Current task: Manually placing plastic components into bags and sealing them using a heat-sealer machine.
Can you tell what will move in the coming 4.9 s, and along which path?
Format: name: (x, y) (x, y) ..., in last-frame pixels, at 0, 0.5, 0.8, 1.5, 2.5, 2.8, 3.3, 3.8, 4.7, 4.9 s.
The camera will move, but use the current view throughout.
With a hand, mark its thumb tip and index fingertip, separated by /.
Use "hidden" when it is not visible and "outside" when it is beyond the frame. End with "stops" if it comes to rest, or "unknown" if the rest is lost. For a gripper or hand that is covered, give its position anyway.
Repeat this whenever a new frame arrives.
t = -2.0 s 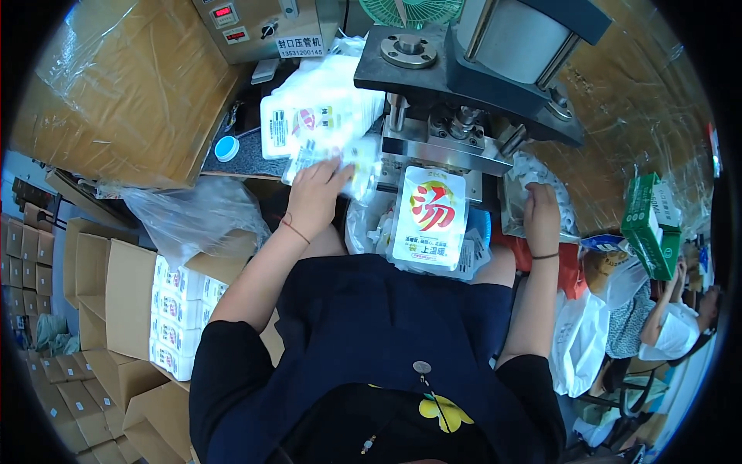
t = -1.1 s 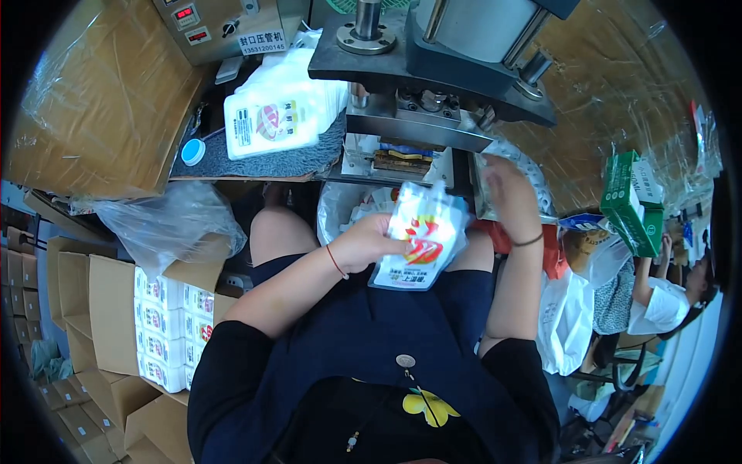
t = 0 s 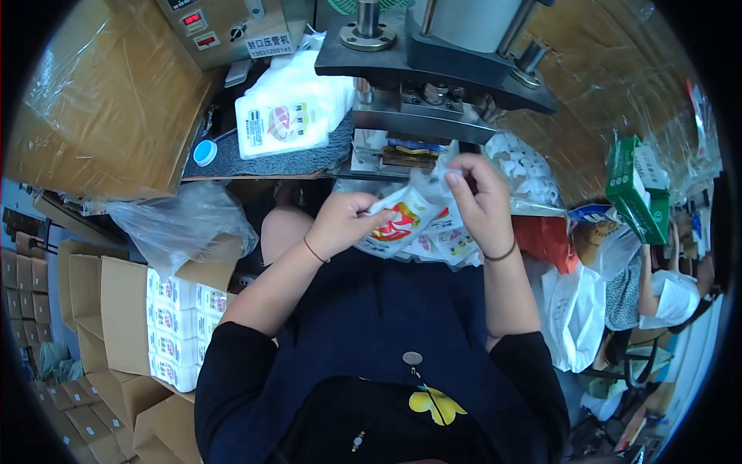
printed white pouch: (400, 219) (421, 222) (413, 199) (413, 199) hidden hidden hidden hidden hidden hidden
printed white pouch: (282, 123) (282, 123) (282, 123) (406, 218) (407, 201) (407, 201) (407, 201) hidden hidden hidden
printed white pouch: hidden hidden hidden (285, 124) (313, 162) (359, 196) (434, 251) (413, 208) (433, 217) hidden
printed white pouch: hidden hidden hidden hidden (282, 123) (282, 123) (282, 123) (282, 123) (391, 204) (425, 237)
left hand: (389, 217)/(384, 218) (416, 225)/(424, 216) (380, 168)/(370, 155) (393, 216)/(389, 217) (319, 181)/(320, 155) (358, 197)/(359, 196) (429, 243)/(436, 248) (410, 212)/(419, 203) (379, 208)/(373, 204) (416, 231)/(419, 237)
right hand: (448, 180)/(445, 172) (502, 177)/(499, 161) (504, 176)/(504, 159) (438, 177)/(439, 172) (520, 170)/(525, 165) (451, 184)/(450, 178) (461, 200)/(457, 198) (498, 185)/(502, 179) (473, 182)/(471, 173) (450, 186)/(448, 181)

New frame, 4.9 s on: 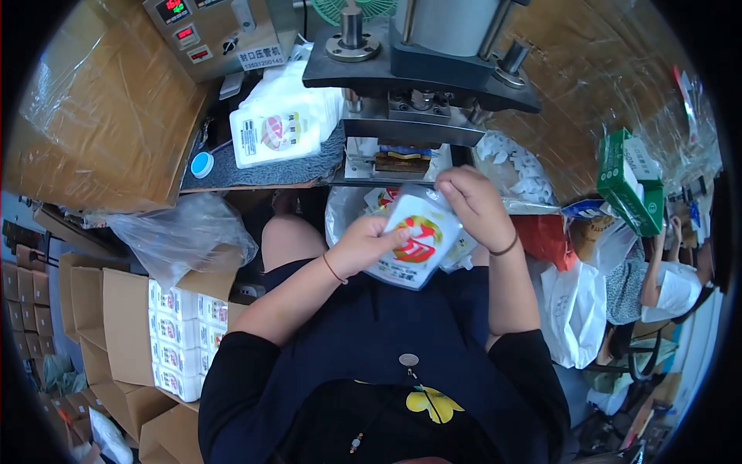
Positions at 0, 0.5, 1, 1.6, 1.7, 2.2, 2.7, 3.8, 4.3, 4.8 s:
printed white pouch: (415, 240) (396, 209) (388, 207) (388, 207) hidden hidden hidden hidden hidden hidden
printed white pouch: (275, 132) (275, 132) (309, 174) (414, 247) (408, 236) (397, 214) (397, 214) hidden hidden hidden
printed white pouch: hidden hidden (273, 134) (273, 134) (273, 134) (273, 134) (385, 209) (405, 204) (405, 204) hidden
printed white pouch: hidden hidden hidden hidden hidden hidden (273, 135) (291, 149) (399, 223) (409, 208)
left hand: (410, 235)/(413, 240) (397, 197)/(403, 189) (311, 187)/(315, 173) (415, 246)/(424, 241) (413, 240)/(421, 228) (319, 159)/(302, 131) (378, 212)/(376, 213) (316, 180)/(307, 149) (395, 222)/(392, 222) (406, 209)/(412, 199)
right hand: (440, 188)/(438, 184) (503, 184)/(507, 175) (497, 181)/(500, 168) (453, 190)/(445, 182) (484, 174)/(483, 161) (511, 181)/(510, 171) (429, 182)/(431, 175) (500, 177)/(499, 161) (422, 183)/(422, 173) (497, 175)/(498, 160)

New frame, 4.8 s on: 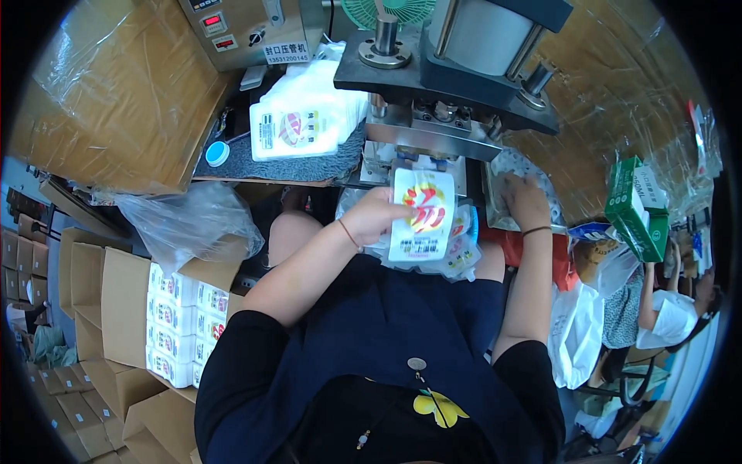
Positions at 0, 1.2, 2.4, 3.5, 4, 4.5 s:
printed white pouch: (293, 129) (430, 256) (416, 214) hidden hidden hidden
printed white pouch: hidden (297, 137) (349, 180) (437, 256) (418, 214) (417, 215)
printed white pouch: hidden hidden (293, 129) (293, 129) (293, 129) (319, 161)
left hand: (417, 217)/(424, 208) (426, 237)/(432, 244) (341, 192)/(341, 189) (428, 261)/(429, 260) (414, 223)/(422, 214) (328, 189)/(327, 159)
right hand: (507, 190)/(510, 176) (459, 205)/(459, 203) (519, 216)/(514, 203) (462, 205)/(464, 202) (508, 187)/(512, 171) (512, 190)/(521, 177)

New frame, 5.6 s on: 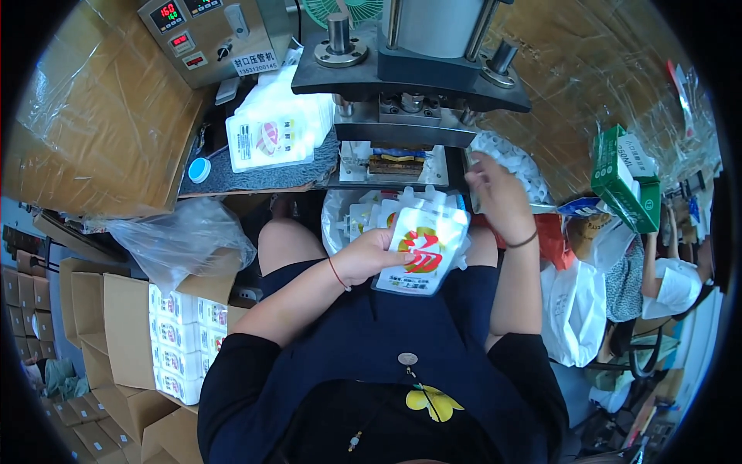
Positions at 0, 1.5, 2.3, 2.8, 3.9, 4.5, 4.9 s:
printed white pouch: (270, 139) (421, 247) (403, 208) (403, 208) hidden hidden hidden
printed white pouch: hidden (269, 137) (296, 175) (400, 228) (403, 205) hidden hidden
printed white pouch: hidden hidden (269, 135) (269, 135) (299, 174) (405, 250) (420, 253)
left hand: (412, 250)/(420, 247) (413, 247)/(420, 243) (312, 197)/(310, 173) (390, 227)/(388, 226) (308, 193)/(308, 172) (399, 236)/(406, 239) (415, 250)/(424, 246)
right hand: (474, 181)/(477, 170) (461, 181)/(464, 176) (505, 171)/(512, 162) (428, 186)/(427, 182) (505, 176)/(507, 165) (435, 190)/(435, 187) (450, 196)/(447, 191)

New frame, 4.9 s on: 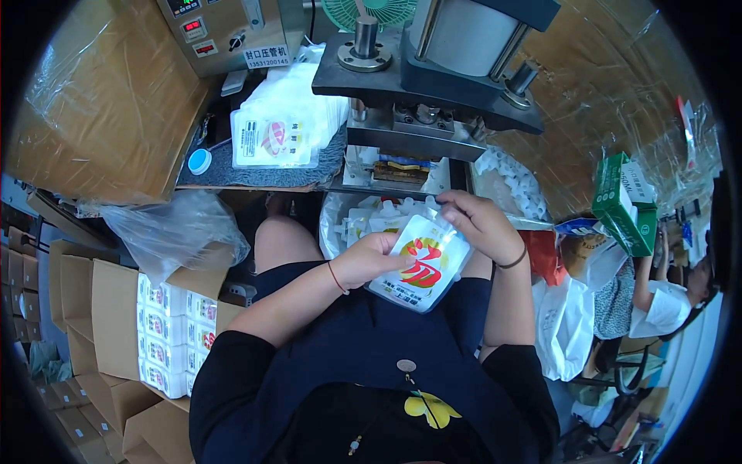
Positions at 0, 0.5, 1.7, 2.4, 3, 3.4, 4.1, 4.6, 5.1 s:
printed white pouch: (421, 263) (399, 215) hidden hidden hidden hidden hidden hidden hidden
printed white pouch: (275, 138) (275, 138) (410, 244) (403, 214) hidden hidden hidden hidden hidden
printed white pouch: hidden hidden (275, 133) (301, 175) (411, 236) (397, 236) (420, 263) (403, 219) (407, 218)
left hand: (414, 259)/(422, 255) (380, 194)/(373, 179) (408, 245)/(416, 236) (309, 191)/(311, 171) (399, 254)/(406, 244) (387, 253)/(384, 248) (410, 249)/(418, 255) (393, 210)/(395, 198) (390, 214)/(398, 216)
right hand: (453, 207)/(450, 202) (491, 189)/(489, 176) (486, 188)/(485, 169) (490, 195)/(489, 178) (509, 197)/(510, 185) (515, 203)/(518, 194) (443, 210)/(438, 207) (488, 187)/(488, 177) (490, 182)/(497, 170)

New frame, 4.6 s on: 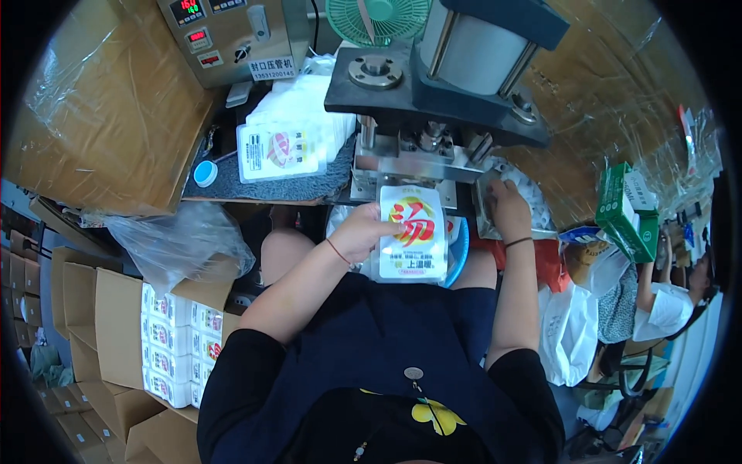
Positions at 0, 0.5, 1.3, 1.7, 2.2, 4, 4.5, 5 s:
printed white pouch: (412, 232) (415, 232) (385, 301) (364, 295) (358, 279) hidden hidden hidden
printed white pouch: (281, 150) (281, 150) (281, 150) (281, 150) (281, 150) (281, 150) (273, 150) (352, 225)
clear plastic bag: (179, 245) (179, 245) (179, 245) (164, 245) (169, 248) (192, 240) stops
left hand: (401, 223)/(403, 212) (398, 227)/(406, 230) (348, 294)/(347, 278) (200, 242)/(189, 236) (208, 242)/(204, 243) (362, 290)/(377, 266) (295, 180)/(293, 147) (339, 227)/(337, 225)
right hand: (493, 199)/(493, 189) (495, 195)/(501, 182) (401, 299)/(399, 289) (379, 306)/(383, 303) (371, 292)/(370, 287) (574, 263)/(569, 252) (517, 220)/(522, 209) (484, 211)/(483, 205)

